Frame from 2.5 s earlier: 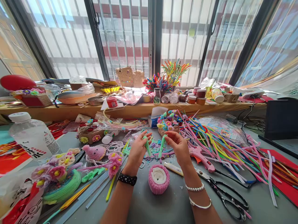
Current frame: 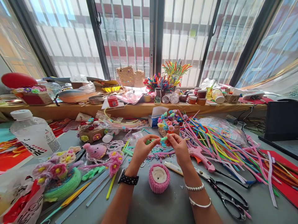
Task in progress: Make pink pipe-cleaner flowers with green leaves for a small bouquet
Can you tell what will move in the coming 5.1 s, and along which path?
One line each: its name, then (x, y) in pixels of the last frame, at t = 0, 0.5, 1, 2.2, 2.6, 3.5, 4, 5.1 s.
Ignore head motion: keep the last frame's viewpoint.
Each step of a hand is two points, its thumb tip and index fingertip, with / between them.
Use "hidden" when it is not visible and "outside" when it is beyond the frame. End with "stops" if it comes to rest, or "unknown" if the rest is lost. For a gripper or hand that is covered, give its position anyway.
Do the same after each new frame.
green pipe-cleaner leaf: (148, 142) (148, 141) (148, 141) (148, 142) (149, 143) (152, 145) stops
green pipe-cleaner leaf: (163, 140) (160, 141) (160, 138) (160, 142) (160, 141) (161, 147) (164, 148) (164, 146)
left hand: (161, 140)/(160, 140) (159, 138)/(158, 142) (160, 137)/(157, 139) (161, 139)/(160, 138) (160, 138)/(160, 139) (165, 145)/(163, 146) (167, 148)/(164, 152) (167, 149)/(162, 152)
right hand: (168, 136)/(166, 139) (165, 141)/(164, 143) (162, 141)/(160, 142) (162, 143)/(160, 143) (162, 141)/(161, 144) (164, 138)/(166, 145) (166, 138)/(168, 146) (167, 139)/(168, 146)

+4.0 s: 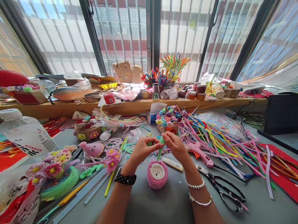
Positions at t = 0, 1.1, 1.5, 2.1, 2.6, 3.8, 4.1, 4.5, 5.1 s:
green pipe-cleaner leaf: (149, 144) (150, 145) (150, 143) hidden hidden hidden (146, 148) (147, 139) (155, 137)
green pipe-cleaner leaf: (161, 145) (161, 143) (162, 143) (161, 143) (161, 136) (161, 135) (164, 135) (164, 135) (160, 137)
left hand: (164, 145)/(161, 149) (164, 146)/(159, 149) (163, 141)/(160, 148) (159, 139)/(159, 150) (162, 140)/(159, 143) (160, 139)/(159, 145) (151, 139)/(153, 132) (152, 137)/(152, 128) (157, 136)/(156, 138)
right hand: (163, 135)/(166, 143) (165, 136)/(165, 143) (165, 134)/(166, 141) (166, 135)/(164, 137) (170, 131)/(167, 126) (169, 131)/(161, 131) (166, 132)/(164, 132) (165, 133)/(164, 130) (162, 135)/(163, 133)

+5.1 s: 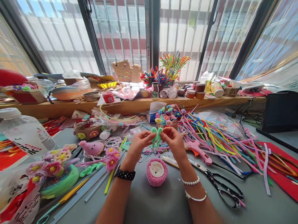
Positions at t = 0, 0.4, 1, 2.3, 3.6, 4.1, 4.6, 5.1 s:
green pipe-cleaner leaf: (154, 135) (153, 136) (157, 142) hidden (143, 145) (127, 142) (119, 159) (140, 136)
green pipe-cleaner leaf: (159, 135) (156, 136) (159, 140) (160, 139) (156, 146) (161, 135) (155, 132) (155, 138)
bunch of pink pipe-cleaner flowers: (112, 157) (112, 157) (112, 157) (111, 137) (149, 134) (133, 130) (126, 150) (122, 148)
left hand: (156, 135)/(155, 136) (158, 137)/(156, 135) (159, 141)/(163, 143) (119, 145)/(114, 151) (154, 141)/(150, 147) (138, 140)/(137, 145) (124, 158)/(119, 163) (152, 136)/(148, 143)

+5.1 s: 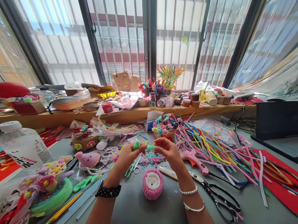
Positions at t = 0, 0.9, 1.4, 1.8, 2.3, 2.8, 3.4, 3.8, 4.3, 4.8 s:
green pipe-cleaner leaf: (136, 146) (141, 153) (140, 155) (140, 153) (143, 151) (147, 154) (150, 158) (151, 158) (149, 150) (150, 149)
green pipe-cleaner leaf: (151, 148) (158, 151) (157, 152) (162, 145) (156, 150) (152, 151) (154, 153) (155, 155) (152, 149) (153, 150)
left hand: (148, 146)/(145, 154) (151, 156)/(150, 163) (152, 159)/(150, 166) (141, 144)/(151, 149) (145, 147)/(147, 148) (151, 150)/(151, 152) (153, 155)/(154, 160) (156, 164)/(157, 166) (152, 158)/(154, 165) (155, 161)/(155, 167)
right hand: (156, 148)/(155, 143) (163, 141)/(162, 152) (162, 141)/(165, 154) (168, 137)/(171, 150) (161, 139)/(166, 151) (155, 143)/(157, 157) (155, 144)/(161, 154) (153, 148)/(159, 155) (153, 146)/(154, 145) (155, 144)/(156, 148)

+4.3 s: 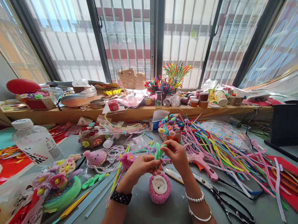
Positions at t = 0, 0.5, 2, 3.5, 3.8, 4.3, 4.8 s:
green pipe-cleaner leaf: (157, 152) (158, 152) (93, 174) (95, 179) stops
green pipe-cleaner leaf: (160, 152) (161, 152) (100, 167) (103, 173) stops
pale pink pipe cleaner: hidden hidden hidden (231, 189) (231, 189) (234, 202) (263, 186)
left hand: (160, 161)/(161, 167) (163, 164)/(162, 170) (90, 181)/(92, 181) (194, 190)/(201, 173) (199, 194)/(202, 180) (221, 207)/(222, 192) unknown
right hand: (161, 148)/(161, 147) (164, 147)/(164, 150) (171, 143)/(166, 151) (212, 197)/(204, 188) (222, 185)/(222, 177) (224, 181)/(219, 178) (250, 181)/(244, 170)

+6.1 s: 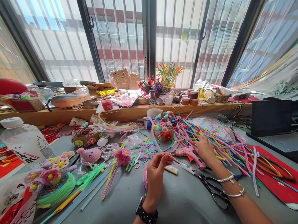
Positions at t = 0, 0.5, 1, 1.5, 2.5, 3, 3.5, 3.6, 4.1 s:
pale pink pipe cleaner: (159, 149) (160, 152) (162, 151) (163, 151) (177, 157) (156, 157) stops
pale pink pipe cleaner: hidden (199, 132) (200, 136) (158, 146) (173, 152) (152, 149) stops
pale pink pipe cleaner: (254, 170) (254, 170) (254, 170) (254, 170) (254, 170) (254, 170) (265, 151) (263, 132) (226, 132)
left hand: (167, 155)/(171, 158) (162, 154)/(166, 157) (162, 153)/(168, 159) (162, 154)/(167, 155) (170, 164)/(171, 181) (156, 162)/(158, 166) stops
right hand: (195, 144)/(193, 145) (200, 133)/(200, 137) (208, 143)/(206, 147) (178, 178)/(175, 183) (177, 152)/(178, 156) (252, 164)/(260, 168) (264, 161)/(259, 163) (264, 156)/(257, 155) (231, 143)/(231, 145)

